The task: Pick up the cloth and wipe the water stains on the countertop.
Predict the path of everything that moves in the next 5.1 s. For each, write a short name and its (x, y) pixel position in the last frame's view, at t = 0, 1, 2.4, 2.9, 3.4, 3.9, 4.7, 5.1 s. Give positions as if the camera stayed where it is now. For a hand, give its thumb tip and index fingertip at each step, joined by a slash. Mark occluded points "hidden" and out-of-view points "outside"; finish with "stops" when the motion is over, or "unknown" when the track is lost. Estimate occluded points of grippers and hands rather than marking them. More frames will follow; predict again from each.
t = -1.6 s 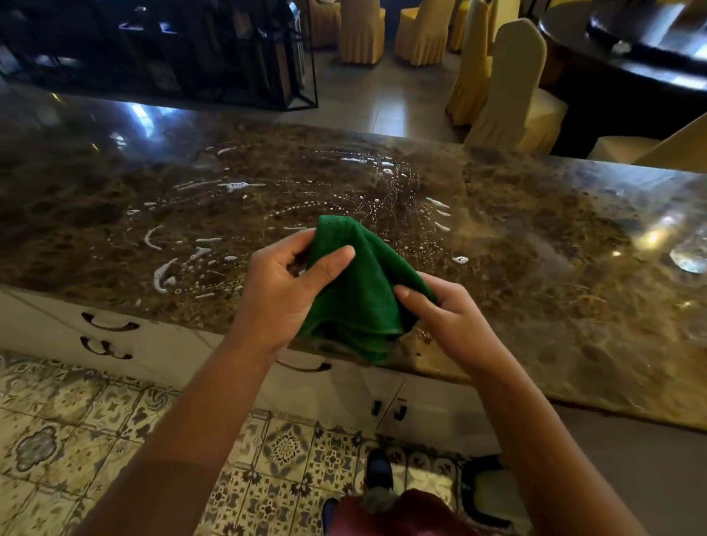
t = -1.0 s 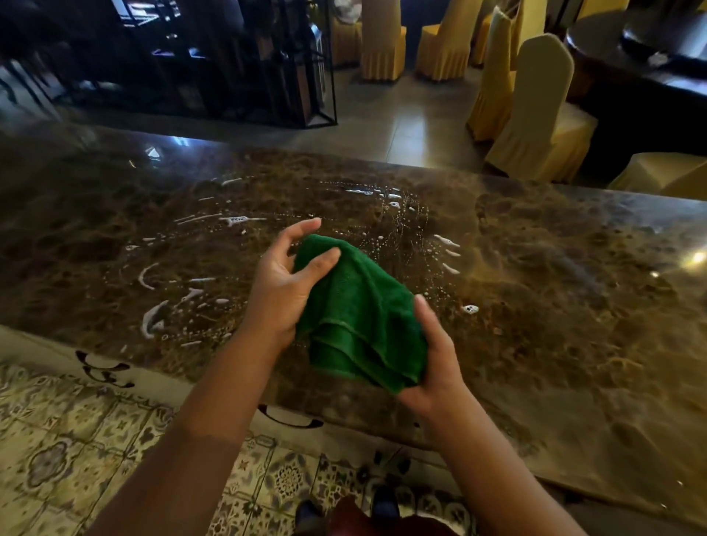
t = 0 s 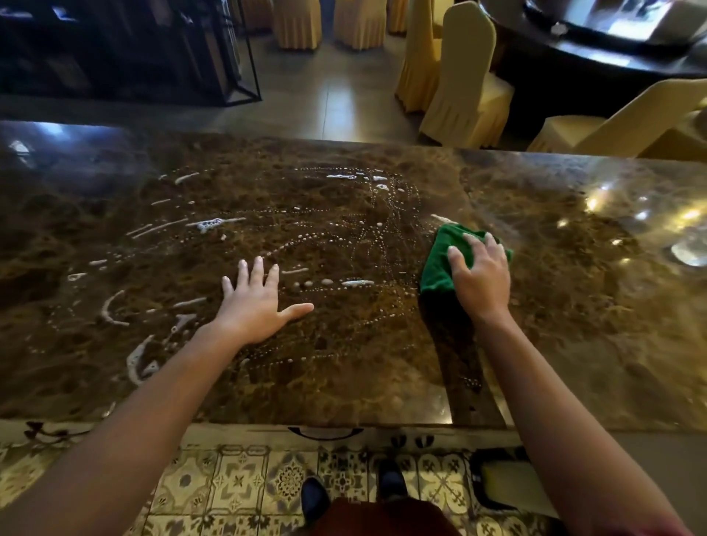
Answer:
green cloth: (458, 259) (369, 271) (368, 241) (469, 284) (511, 311) (451, 310) (407, 202) (380, 230)
left hand: (311, 303)/(272, 263) (313, 313)/(273, 263) (311, 313)/(273, 262) (312, 313)/(273, 262) (313, 313)/(273, 262) (313, 313)/(272, 262) (313, 311)/(274, 260) (302, 301)/(258, 249)
right hand: (452, 249)/(469, 237) (345, 279)/(348, 252) (340, 246)/(352, 225) (434, 284)/(457, 265) (473, 306)/(503, 292) (421, 317)/(445, 289) (383, 207)/(398, 190) (367, 241)/(371, 217)

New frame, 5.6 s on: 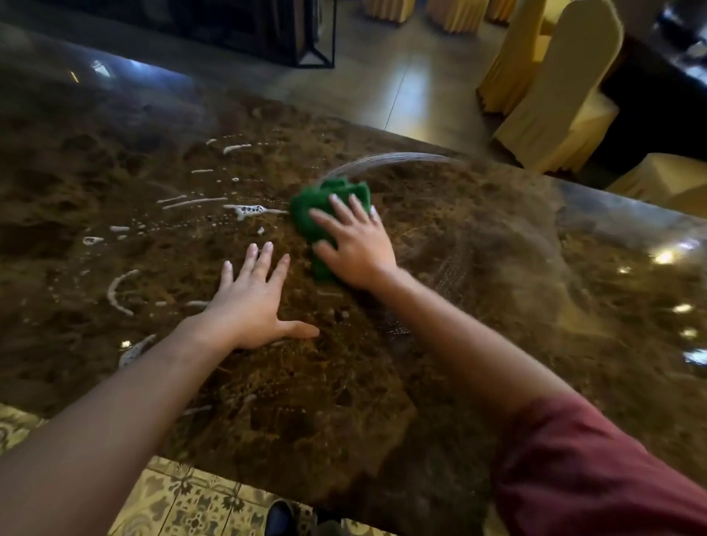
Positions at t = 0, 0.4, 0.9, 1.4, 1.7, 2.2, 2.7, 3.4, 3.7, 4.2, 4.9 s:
green cloth: (333, 223) (483, 207) (517, 238) (553, 293) (376, 401) (350, 421) (289, 450) (346, 400) (361, 338) (157, 324) (130, 215)
left hand: (318, 329)/(286, 250) (322, 328)/(286, 250) (322, 327)/(286, 250) (322, 330)/(284, 252) (320, 331)/(286, 252) (311, 373)/(330, 290) (296, 423)/(309, 388) (174, 316)/(156, 268) outside outside outside
right hand: (319, 241)/(317, 211) (454, 209)/(474, 191) (489, 241)/(507, 221) (518, 297)/(543, 279) (340, 429)/(366, 367) (384, 427)/(371, 382) (297, 494)/(318, 424) (309, 393)/(351, 354) (314, 321)/(351, 292) (95, 331)/(131, 290) (74, 216)/(106, 191)

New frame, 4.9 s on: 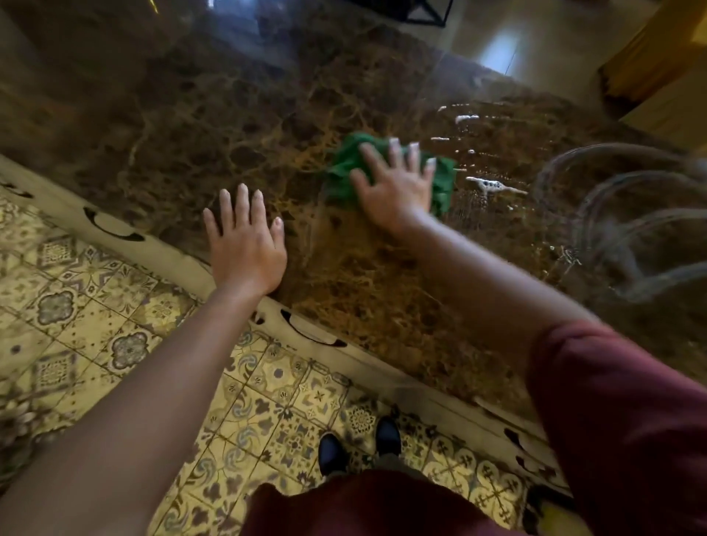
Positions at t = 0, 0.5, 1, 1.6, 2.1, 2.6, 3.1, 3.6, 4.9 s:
green cloth: (390, 177) (363, 214) (384, 269) (434, 318) (440, 350) (449, 247) (504, 265) (568, 283) (615, 345)
left hand: (274, 217)/(250, 192) (274, 216)/(251, 190) (271, 216)/(250, 189) (272, 218)/(250, 191) (272, 219)/(250, 193) (272, 219)/(250, 192) (270, 219)/(250, 193) (575, 282)/(561, 218) (399, 226)/(376, 197)
right hand: (354, 173)/(365, 150) (322, 214)/(333, 186) (339, 269)/(355, 237) (378, 319)/(411, 277) (406, 393)/(416, 343) (424, 248)/(440, 218) (579, 246)/(550, 266) (643, 210)/(613, 218) (600, 316)/(643, 312)

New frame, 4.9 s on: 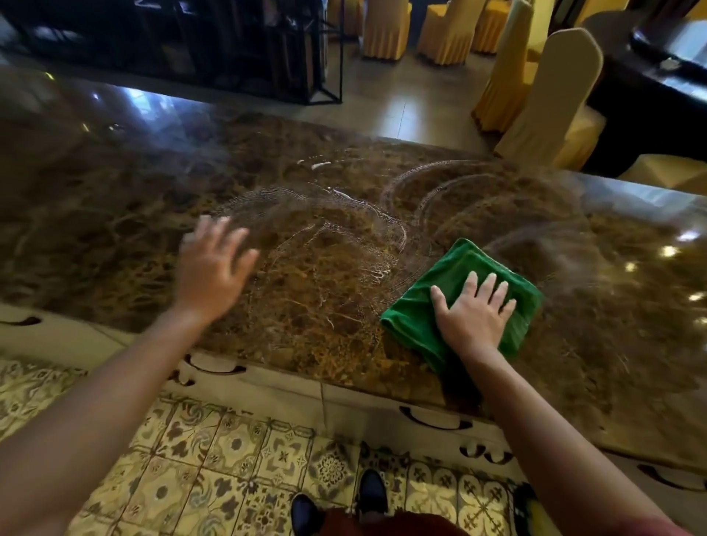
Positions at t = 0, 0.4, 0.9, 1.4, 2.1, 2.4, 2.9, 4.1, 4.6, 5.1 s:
green cloth: (462, 307) (382, 240) (358, 316) (327, 159) (287, 191) (228, 295) (239, 242) (217, 305) (439, 338) (371, 314)
left hand: (252, 250)/(239, 234) (160, 259)/(133, 246) (146, 251)/(129, 247) (152, 252)/(129, 242) (150, 246)/(131, 241) (145, 249)/(128, 244) (143, 259)/(127, 249) (125, 245)/(128, 250) (166, 267)/(141, 254) (222, 253)/(208, 236)
right hand: (439, 286)/(477, 276) (356, 228)/(388, 213) (329, 294)/(354, 264) (294, 153)/(317, 141) (249, 185)/(267, 166) (183, 290)/(191, 254) (201, 236)/(216, 214) (170, 300)/(178, 272) (404, 325)/(419, 299) (343, 295)/(350, 268)

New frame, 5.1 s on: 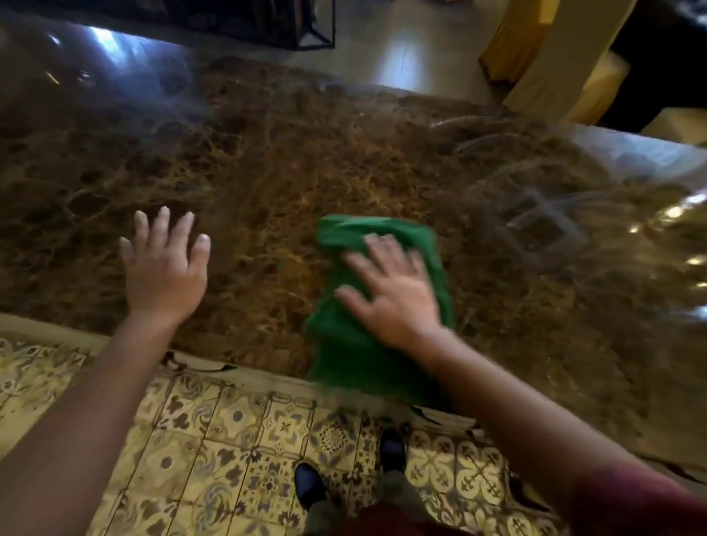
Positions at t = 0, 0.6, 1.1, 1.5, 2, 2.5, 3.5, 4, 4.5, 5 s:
green cloth: (379, 307) (212, 311) (404, 306) (394, 184) (473, 146) (524, 210) (630, 272) (480, 221) (505, 237) (629, 319)
left hand: (199, 237)/(182, 215) (112, 240)/(97, 244) (278, 225)/(254, 198) (344, 192)/(310, 181) (348, 192)/(311, 180) (346, 191)/(309, 181) (446, 244)/(405, 220) (399, 265)/(350, 236) (403, 265)/(359, 236) (471, 289)/(438, 254)
right hand: (346, 287)/(353, 252) (156, 330)/(172, 283) (371, 282)/(385, 246) (362, 169)/(369, 145) (455, 122)/(466, 111) (513, 183)/(539, 180) (614, 236)/(636, 230) (455, 203)/(463, 180) (496, 217)/(502, 197) (624, 294)/(649, 283)

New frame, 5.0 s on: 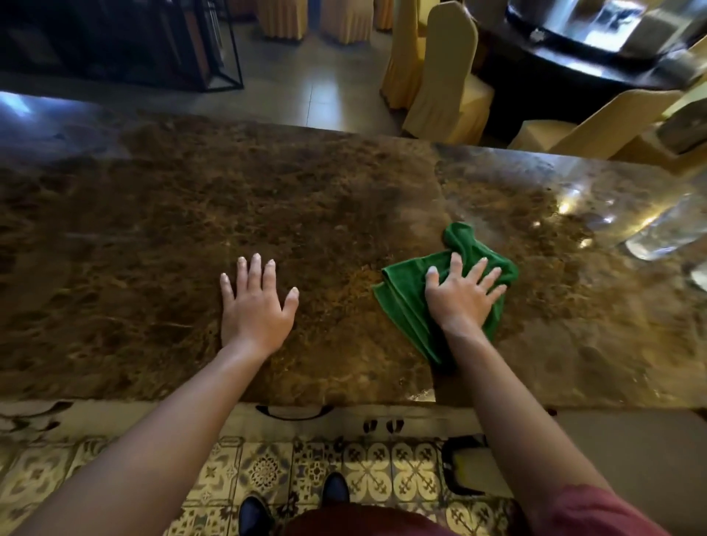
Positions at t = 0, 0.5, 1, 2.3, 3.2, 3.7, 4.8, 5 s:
green cloth: (445, 293) (364, 227) (314, 335) (465, 368) (516, 433) (581, 453) outside (704, 334)
left hand: (292, 287)/(266, 261) (245, 286)/(210, 262) (233, 275)/(204, 258) (403, 365)/(381, 323) (521, 424)/(523, 395) (585, 407)/(554, 392) outside outside
right hand: (433, 272)/(458, 260) (352, 211)/(362, 196) (283, 327)/(277, 305) (467, 352)/(471, 331) (556, 398)/(579, 362) (635, 442)/(669, 426) outside outside

